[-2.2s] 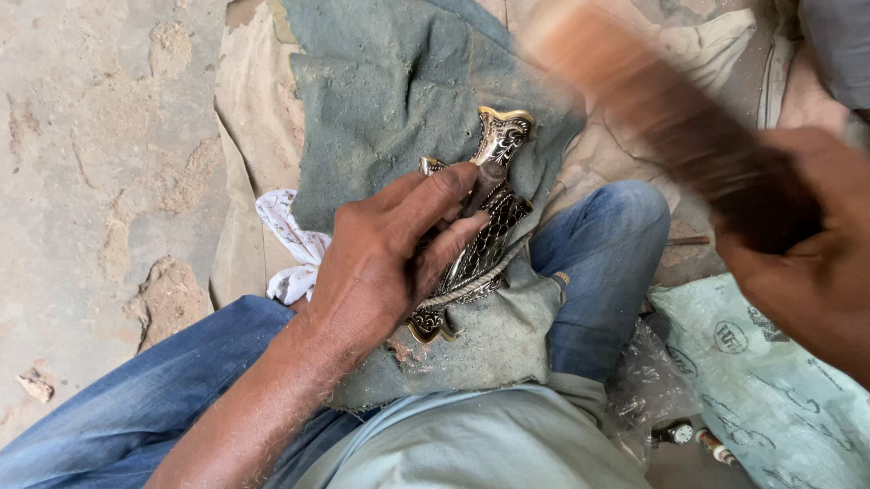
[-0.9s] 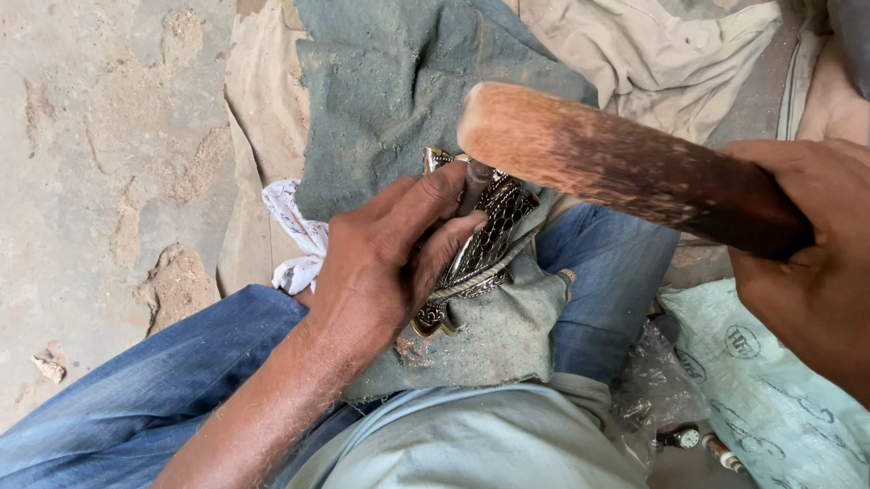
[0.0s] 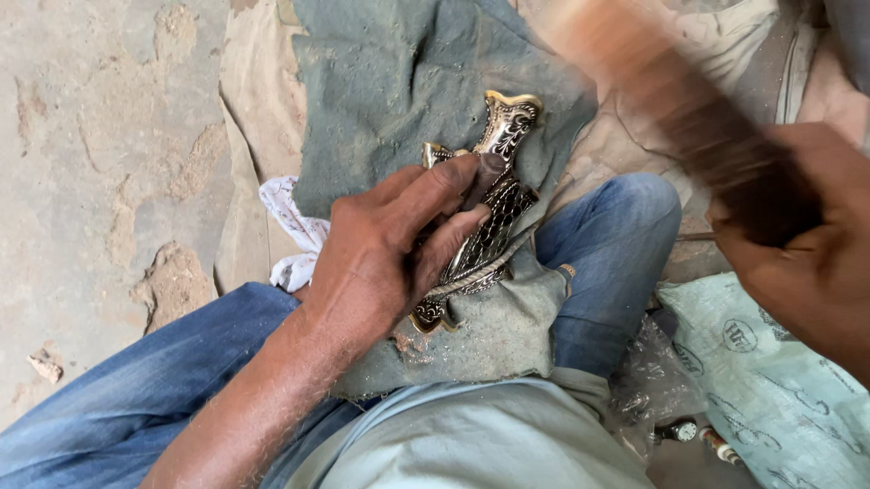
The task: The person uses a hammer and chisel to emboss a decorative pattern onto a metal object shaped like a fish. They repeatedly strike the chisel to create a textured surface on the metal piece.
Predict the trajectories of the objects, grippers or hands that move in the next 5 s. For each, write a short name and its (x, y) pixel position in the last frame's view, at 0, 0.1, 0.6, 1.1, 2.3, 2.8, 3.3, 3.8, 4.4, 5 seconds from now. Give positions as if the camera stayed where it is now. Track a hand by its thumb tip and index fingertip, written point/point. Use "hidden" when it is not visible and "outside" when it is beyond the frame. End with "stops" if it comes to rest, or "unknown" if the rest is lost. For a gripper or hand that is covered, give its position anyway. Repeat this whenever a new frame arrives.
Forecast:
flat wooden mallet stick: (687, 120) (678, 131) (623, 156) (739, 98) (559, 159) (808, 132) (706, 172) (747, 190) outside (718, 186)
small metal chisel: (480, 183) (486, 186) (485, 194) (485, 198) (483, 208) (458, 187) (491, 203) (505, 200) (507, 203) (510, 207)
left hand: (483, 219)/(479, 166) (485, 221)/(488, 166) (482, 229)/(485, 175) (483, 230)/(483, 180) (487, 233)/(493, 188) (468, 231)/(467, 163) (480, 242)/(490, 183) (489, 236)/(501, 174) (494, 240)/(514, 173) (500, 244)/(525, 189)
right hand: (721, 204)/(740, 153) (728, 229)/(724, 171) (712, 231)/(712, 189) (680, 215)/(699, 170) (659, 226)/(659, 174) (703, 242)/(729, 208) (763, 238)/(780, 200) (761, 256)/(787, 210) (751, 242)/(788, 228) (765, 262)/(781, 216)

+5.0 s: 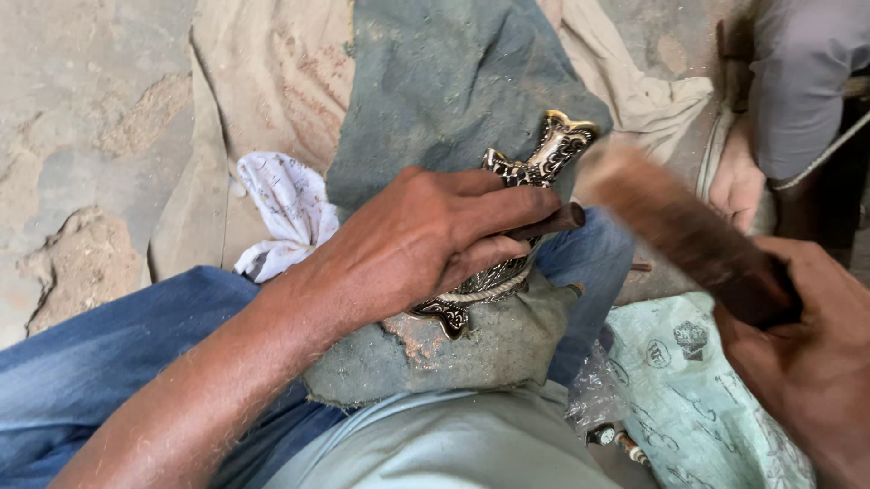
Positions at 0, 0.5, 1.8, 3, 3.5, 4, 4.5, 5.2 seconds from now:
flat wooden mallet stick: (687, 228) (795, 238) (695, 157) (803, 151) (706, 210) (723, 174) (770, 175) (741, 134)
small metal chisel: (548, 224) (548, 235) (524, 188) (535, 195) (530, 204) (524, 179) (546, 178) (528, 181)
left hand: (533, 258)/(564, 209) (536, 261)/(564, 216) (519, 224)/(526, 161) (523, 228)/(537, 170) (519, 240)/(537, 186) (525, 223)/(530, 167) (548, 218)/(553, 166) (526, 215)/(523, 171)
right hand: (716, 296)/(735, 260) (722, 292)/(748, 277) (784, 203)/(774, 200) (809, 238)/(787, 226) (759, 263)/(769, 248) (632, 271)/(657, 241) (671, 281)/(701, 228) (726, 248)/(717, 209)

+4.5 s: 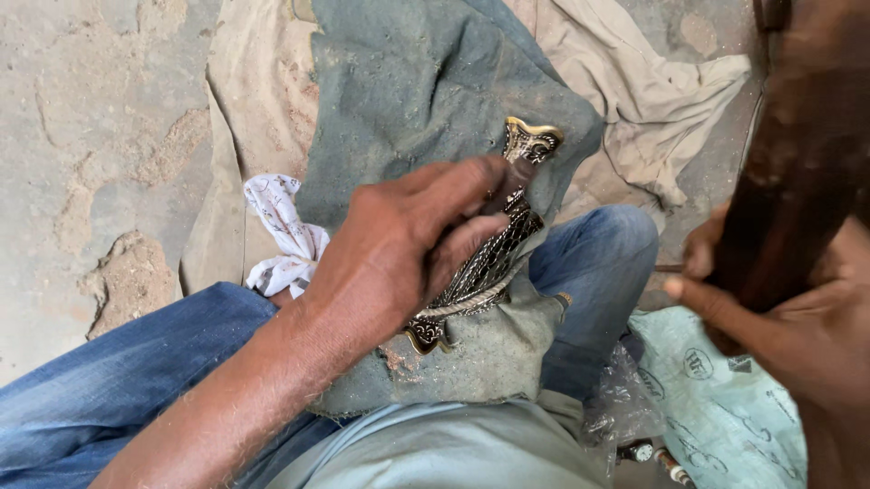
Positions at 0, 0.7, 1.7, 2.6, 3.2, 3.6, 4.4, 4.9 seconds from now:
flat wooden mallet stick: (795, 163) (759, 119) (682, 134) (738, 119) (763, 134) (688, 130) (654, 196) (653, 198)
small metal chisel: (506, 187) (498, 189) (516, 196) (522, 195) stops
left hand: (511, 228)/(511, 175) (499, 224)/(491, 180) (507, 233)/(516, 180) (509, 231)/(522, 172) (506, 235)/(520, 177) (508, 231)/(522, 180) (512, 230)/(516, 180) (513, 235)/(527, 179)
right hand: (687, 286)/(718, 226) (750, 246)/(736, 204) (708, 247)/(716, 198) (655, 195)/(685, 139) (642, 206)/(668, 150) (658, 232)/(693, 197) (696, 262)/(708, 219) (698, 270)/(718, 253)

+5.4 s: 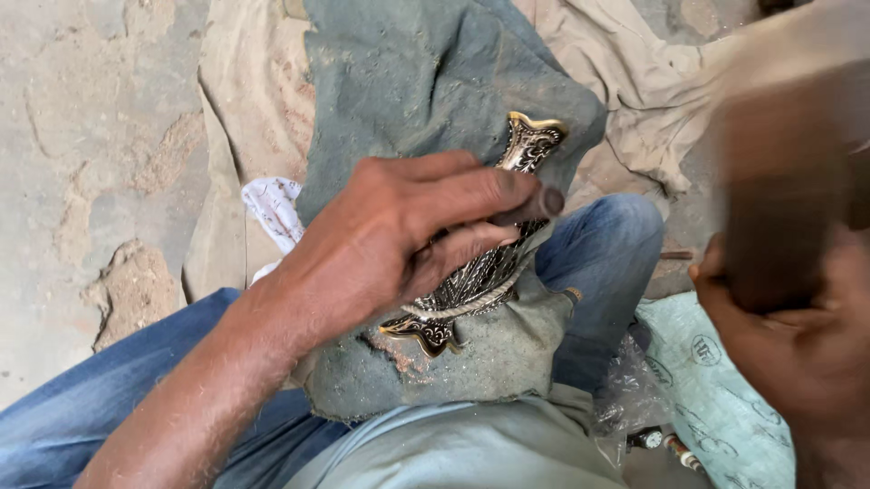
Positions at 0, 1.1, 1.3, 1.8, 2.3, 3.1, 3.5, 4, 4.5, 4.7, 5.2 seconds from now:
flat wooden mallet stick: (782, 170) (753, 125) (660, 135) (637, 139) (643, 133) (636, 153) (774, 124) (798, 146) (785, 158) (797, 183) (713, 184)
small metal chisel: (525, 209) (550, 191) (547, 188) (545, 189) (551, 189) (551, 182) (549, 177) (547, 166) (533, 152) (535, 156) (341, 173)
left hand: (519, 238)/(546, 184) (536, 226)/(554, 166) (539, 226)/(557, 163) (533, 226)/(557, 167) (540, 223)/(563, 166) (530, 225)/(553, 165) (537, 217)/(557, 152) (533, 208)/(545, 150) (524, 201)/(534, 140) (512, 211)/(511, 157) (393, 229)/(360, 204)
right hand: (703, 270)/(739, 234) (689, 224)/(719, 181) (676, 232)/(693, 203) (694, 233)/(716, 196) (692, 234)/(715, 194) (680, 233)/(689, 193) (683, 232)/(706, 197) (701, 215)/(726, 188) (676, 238)/(707, 206) (694, 218)/(731, 193) (634, 249)/(659, 218)

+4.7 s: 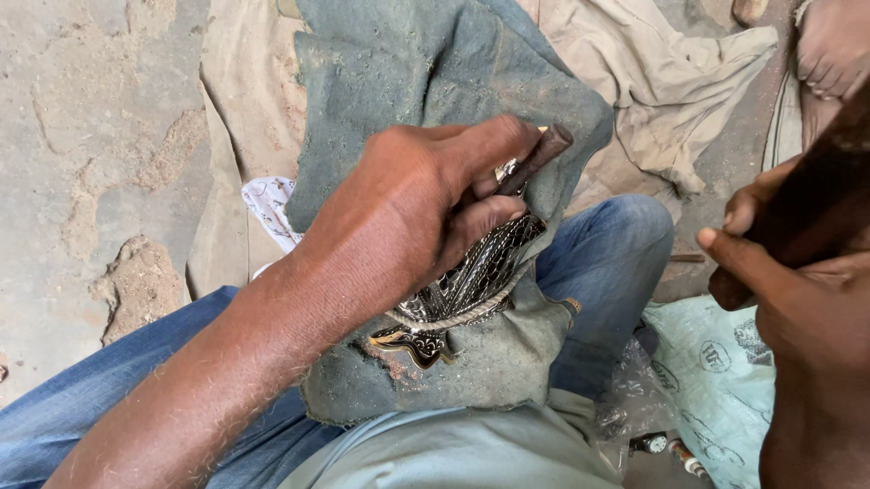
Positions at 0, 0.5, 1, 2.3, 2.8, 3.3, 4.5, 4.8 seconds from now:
flat wooden mallet stick: (816, 190) (728, 186) (636, 220) (646, 240) (798, 298) (703, 220) (812, 102) (647, 30)
small metal chisel: (533, 162) (326, 182) hidden (542, 188) (556, 151) (559, 167) (424, 145) (441, 133)
left hand: (509, 218)/(508, 163) (380, 240)/(347, 213) (497, 429)/(497, 398) (524, 210)/(525, 178) (540, 195)/(553, 140) (557, 197)/(565, 157) (452, 189)/(433, 140) (462, 189)/(438, 111)
right hand: (704, 224)/(744, 199) (642, 252)/(670, 220) (585, 250)/(603, 219) (603, 281)/(615, 262) (706, 320)/(756, 261) (661, 296)/(698, 263) (675, 252)/(723, 144) (745, 115)/(728, 8)

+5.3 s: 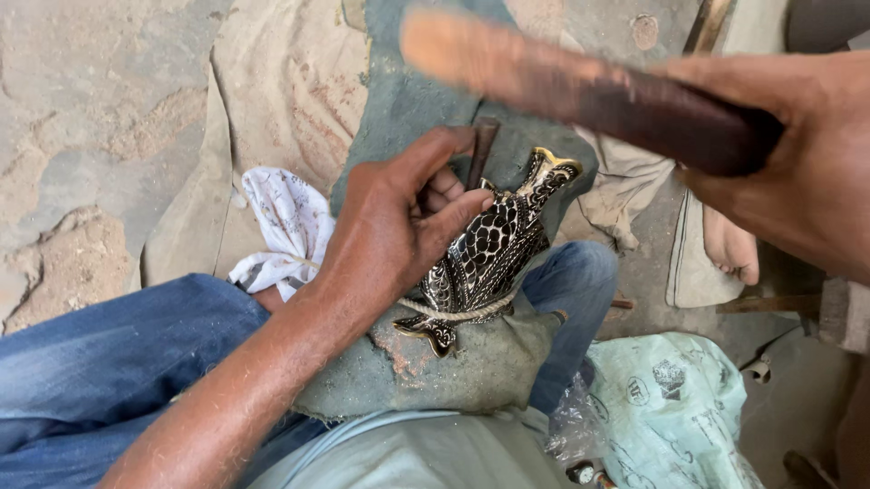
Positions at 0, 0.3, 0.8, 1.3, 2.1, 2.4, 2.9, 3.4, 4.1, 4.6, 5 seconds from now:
flat wooden mallet stick: (598, 95) (682, 67) (701, 74) (670, 110) (720, 133) (743, 161) (666, 130) (714, 108) (700, 115) (617, 122) (643, 117)
small metal chisel: (478, 155) (476, 156) (476, 161) (479, 164) (480, 173) (465, 134) (478, 153) (473, 150) (484, 154) (490, 158) (492, 171)
left hand: (485, 204)/(478, 146) (481, 205)/(477, 142) (481, 208)/(478, 146) (479, 212)/(479, 148) (484, 222)/(484, 158) (476, 194)/(467, 130) (486, 198)/(481, 143) (484, 198)/(476, 134) (485, 199)/(483, 140) (490, 206)/(488, 143) (494, 217)/(496, 154)
right hand: (672, 159)/(648, 65) (668, 160)/(657, 83) (651, 163)/(647, 72) (667, 201)/(646, 121) (690, 236)/(711, 232) (703, 236)/(715, 224) (712, 212)/(716, 187) (670, 182)/(671, 148) (661, 200)/(660, 130) (641, 202)/(652, 166) (635, 205)/(652, 160)

